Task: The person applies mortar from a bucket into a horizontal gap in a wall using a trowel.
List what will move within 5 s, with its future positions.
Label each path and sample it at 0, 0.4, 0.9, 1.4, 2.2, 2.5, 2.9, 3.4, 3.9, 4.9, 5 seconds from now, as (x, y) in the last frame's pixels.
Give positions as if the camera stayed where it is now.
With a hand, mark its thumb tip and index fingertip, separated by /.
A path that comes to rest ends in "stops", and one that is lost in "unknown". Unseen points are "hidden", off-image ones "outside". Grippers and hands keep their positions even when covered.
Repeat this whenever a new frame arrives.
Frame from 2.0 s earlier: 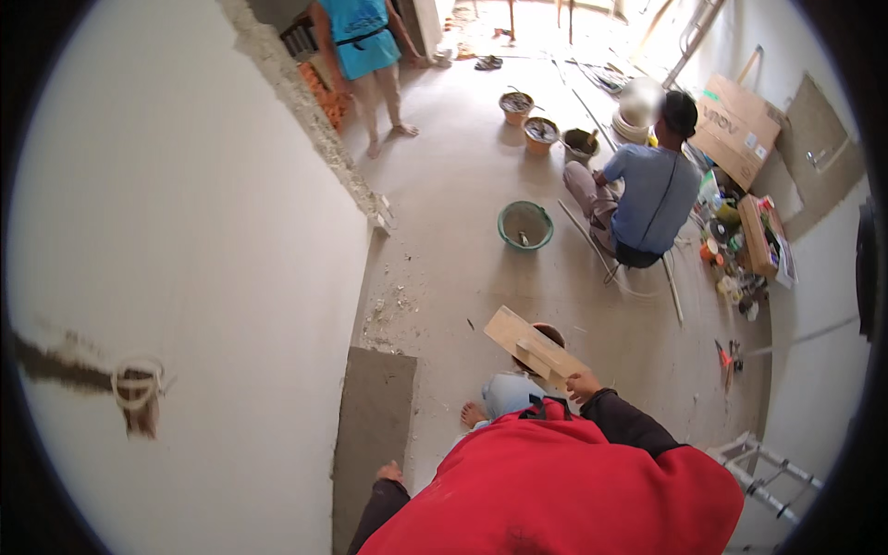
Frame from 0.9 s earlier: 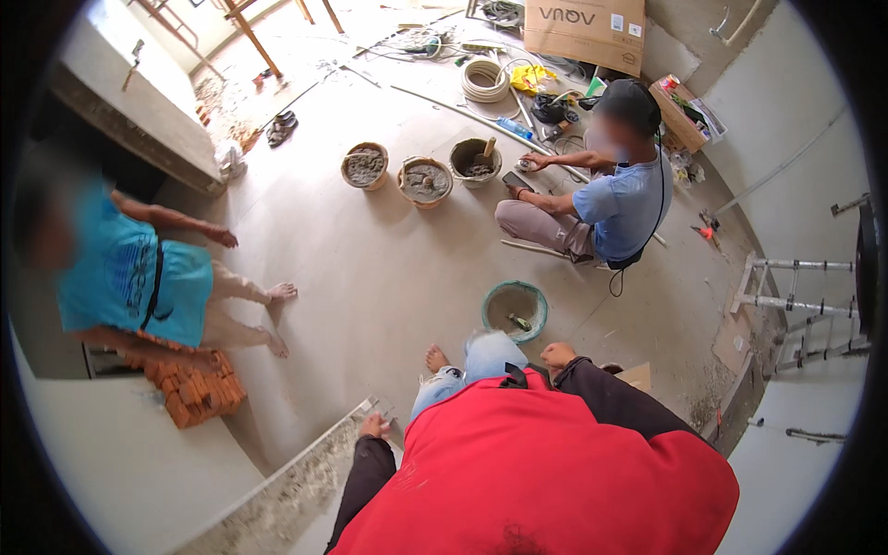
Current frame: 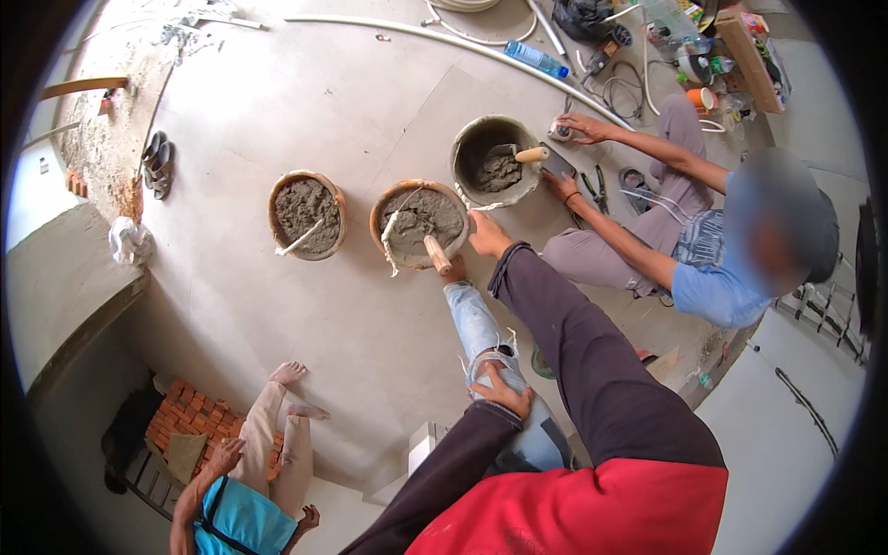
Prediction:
grey-green mortar bucket with wrapped handle: (495, 161) (491, 156) (529, 227) (558, 506) (605, 512) (632, 500) (671, 484) (705, 461) (737, 438) (783, 391) (788, 384)
steel trowel with wooden handle: (516, 154) (516, 154) (558, 232) (590, 528) (613, 517) (617, 514) (676, 498) (710, 472) (742, 439) (773, 390) (778, 384)
left hand: (528, 390)/(483, 362) (520, 381)/(472, 356) (487, 381)/(458, 351) (536, 550)/(542, 519) (607, 522)/(612, 518) (640, 510)/(643, 510) (686, 493)/(691, 487) (723, 471)/(724, 469) (752, 441)/(752, 440) (795, 395)/(795, 395) (799, 388)/(799, 388)
right hand: (471, 232)/(469, 211) (477, 201)/(482, 197) (528, 282)/(540, 284) outside/(575, 550) (600, 541)/(600, 538) (617, 526)/(613, 527) (660, 520)/(661, 518) (701, 489)/(702, 488) (735, 456)/(736, 454) (777, 399)/(771, 400) (781, 394)/(775, 395)

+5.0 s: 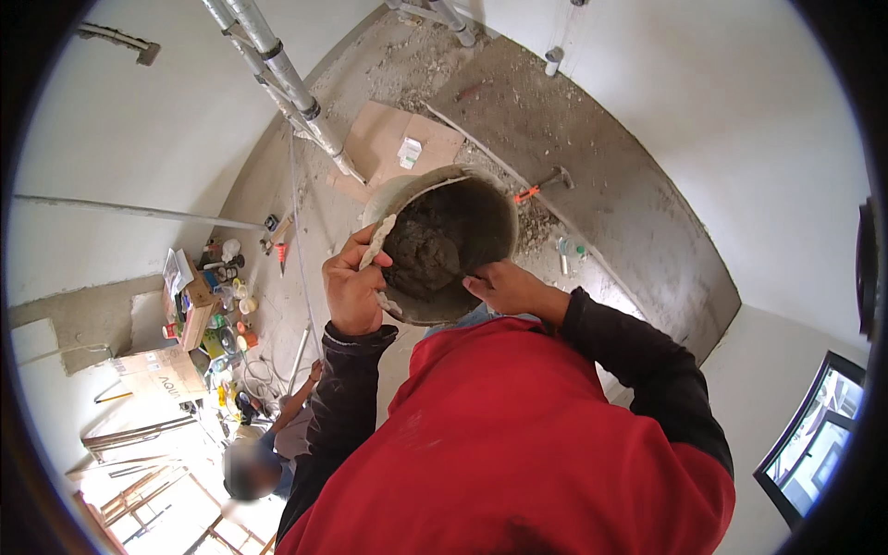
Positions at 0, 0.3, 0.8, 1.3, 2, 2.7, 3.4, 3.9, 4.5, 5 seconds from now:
grey-green mortar bucket with wrapped handle: (440, 244) (407, 152) (437, 102) (507, 80) (491, 44) (503, 11) outside outside outside (496, 22)
steel trowel with wooden handle: (455, 276) (427, 167) (464, 119) (500, 125) (506, 59) (507, 34) (513, 48) (512, 35) (511, 48) (524, 44)
left hand: (376, 279)/(386, 265) (355, 198)/(359, 181) (389, 133)/(397, 118) (452, 99)/(459, 86) (446, 62)/(454, 52) (460, 23)/(465, 13) (473, 11)/outside (466, 13)/(472, 3) (465, 10)/outside (453, 37)/(453, 25)
right hand: (469, 286)/(485, 291) (470, 201)/(473, 181) (513, 134)/(530, 143) (537, 140)/(549, 154) (543, 81)/(551, 90) (550, 47)/(560, 64) (542, 55)/(551, 69) (546, 45)/(552, 53) (555, 50)/(569, 60) (570, 59)/(578, 56)

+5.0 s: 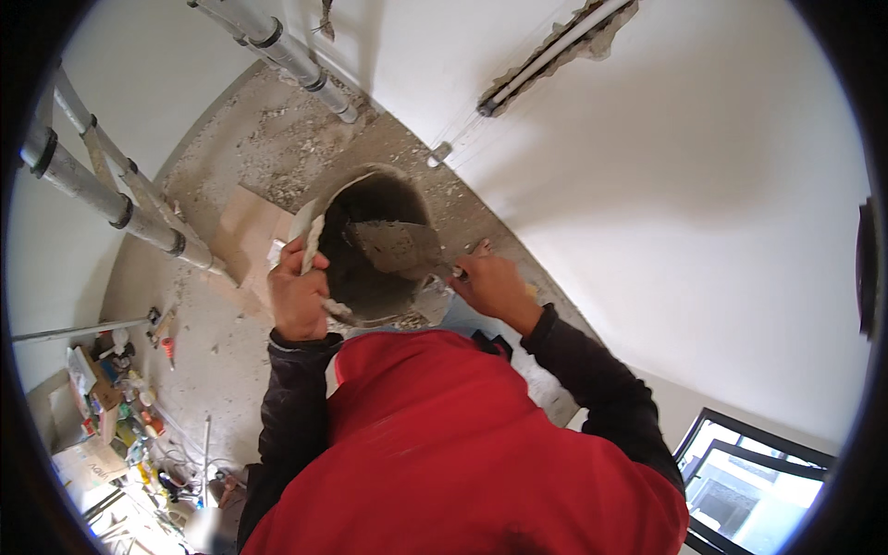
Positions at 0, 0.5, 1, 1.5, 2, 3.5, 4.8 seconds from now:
grey-green mortar bucket with wrapped handle: (370, 246) (306, 310) (318, 425) (341, 415) (300, 371) (318, 444) (285, 255)
steel trowel with wooden handle: (402, 248) (450, 213) (532, 117) (536, 123) (504, 171) (371, 233) (351, 199)
left hand: (316, 282)/(316, 250) (289, 349)/(292, 345) (311, 453)/(313, 455) (338, 446)/(350, 449) (298, 415)/(310, 412) (345, 447)/(348, 450) (284, 289)/(285, 280)
right hand: (455, 280)/(465, 271) (514, 240)/(517, 234) (565, 148)/(576, 156) (554, 154)/(564, 160) (548, 191)/(551, 188) (399, 216)/(419, 219) (394, 213)/(413, 200)

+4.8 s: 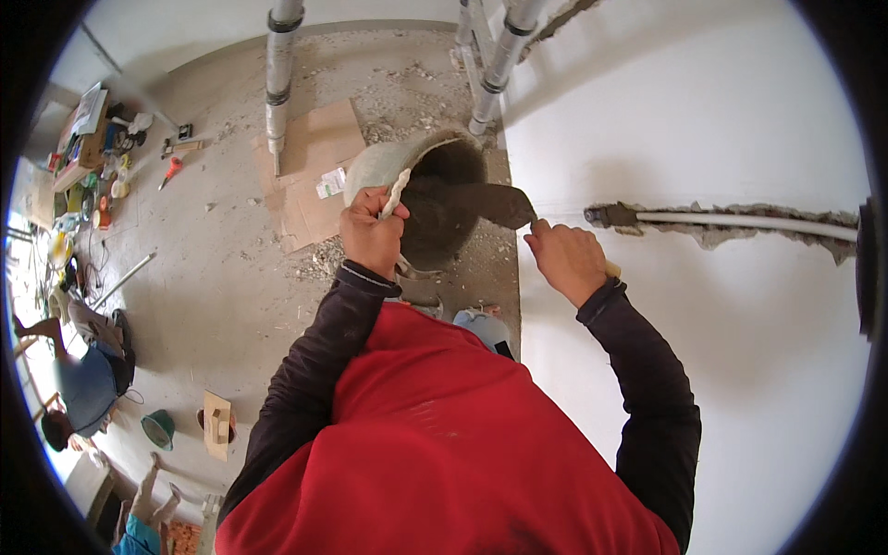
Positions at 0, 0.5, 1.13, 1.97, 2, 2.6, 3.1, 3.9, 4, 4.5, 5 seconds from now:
grey-green mortar bucket with wrapped handle: (420, 198) (400, 219) (388, 232) (415, 241) (412, 240) (301, 274) (273, 342) (282, 294) (282, 291) (284, 317) (280, 324)
steel trowel with wooden handle: (497, 205) (417, 253) (413, 258) (418, 276) (419, 272) (595, 256) (627, 255) (622, 272) (607, 280) (618, 227) (635, 245)
left hand: (391, 222)/(401, 217) (365, 246)/(377, 236) (347, 260)/(360, 245) (351, 271)/(365, 257) (349, 268)/(362, 252) (268, 293)/(263, 292) (251, 357)/(256, 366) (257, 320)/(273, 331) (257, 318)/(272, 330) (271, 345)/(270, 355) (267, 350)/(267, 360)
right hand: (522, 244)/(537, 246) (434, 277)/(441, 275) (467, 265)/(485, 267) (464, 309)/(474, 304) (467, 307)/(478, 303) (621, 300)/(622, 308) (640, 290)/(643, 298) (635, 315)/(639, 320) (629, 313)/(633, 319) (626, 258)/(628, 268) (636, 275)/(638, 282)

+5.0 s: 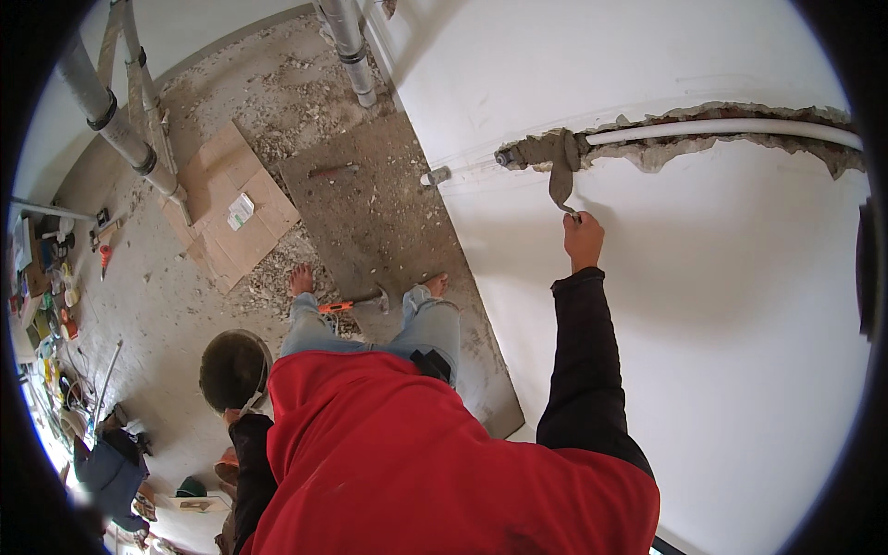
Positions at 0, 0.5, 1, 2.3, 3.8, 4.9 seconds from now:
grey-green mortar bucket with wrapped handle: (236, 372) (224, 348) (238, 372) (213, 346) (281, 257) (311, 267)
steel trowel with wooden handle: (561, 179) (519, 220) (550, 186) (525, 174) (378, 251) (332, 275)
left hand: (234, 401)/(237, 410) (209, 382)/(224, 387) (220, 408)/(237, 411) (196, 379)/(208, 386) (245, 291)/(245, 284) (260, 297)/(272, 283)
right hand: (570, 215)/(575, 222) (555, 264)/(562, 266) (559, 228)/(564, 236) (514, 213)/(519, 217) (425, 286)/(434, 279) (377, 324)/(381, 309)

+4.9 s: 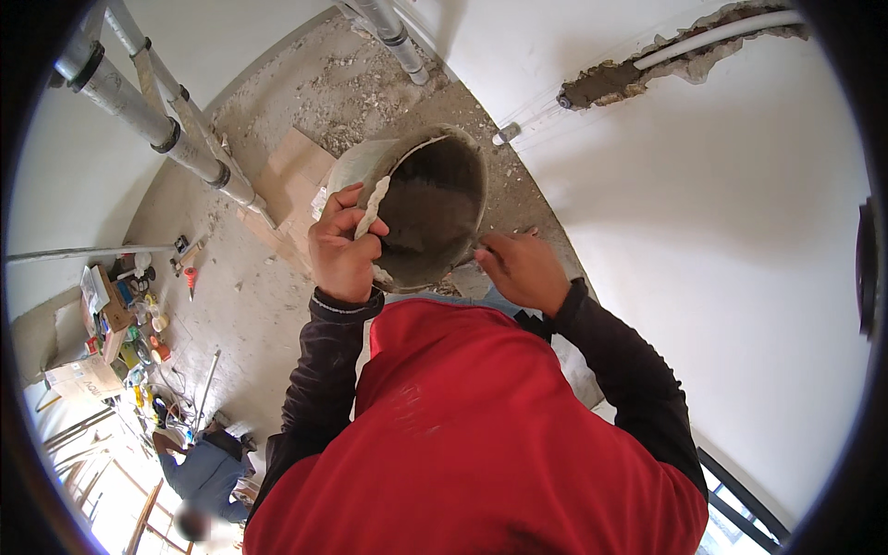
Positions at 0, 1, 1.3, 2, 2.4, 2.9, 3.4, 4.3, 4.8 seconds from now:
grey-green mortar bucket with wrapped handle: (415, 208) (424, 219) (415, 215) (426, 221) (377, 232) (327, 337) (352, 365) (334, 339) (344, 349)
steel trowel with wooden handle: (433, 222) (438, 237) (430, 236) (426, 256) (508, 202) (593, 123) (573, 130) (597, 137) (602, 110)
left hand: (369, 245)/(379, 229) (370, 260)/(381, 242) (369, 258)/(380, 238) (374, 260)/(385, 241) (335, 281)/(328, 252) (307, 372)/(308, 371) (345, 403)/(347, 409) (317, 380)/(322, 380) (330, 389)/(340, 392)
right hand: (483, 260)/(484, 247) (490, 276)/(495, 265) (484, 270)/(491, 260) (477, 273)/(495, 267) (549, 241)/(556, 235) (621, 149)/(628, 160) (600, 158)/(607, 162) (621, 179)/(628, 180) (623, 139)/(629, 149)

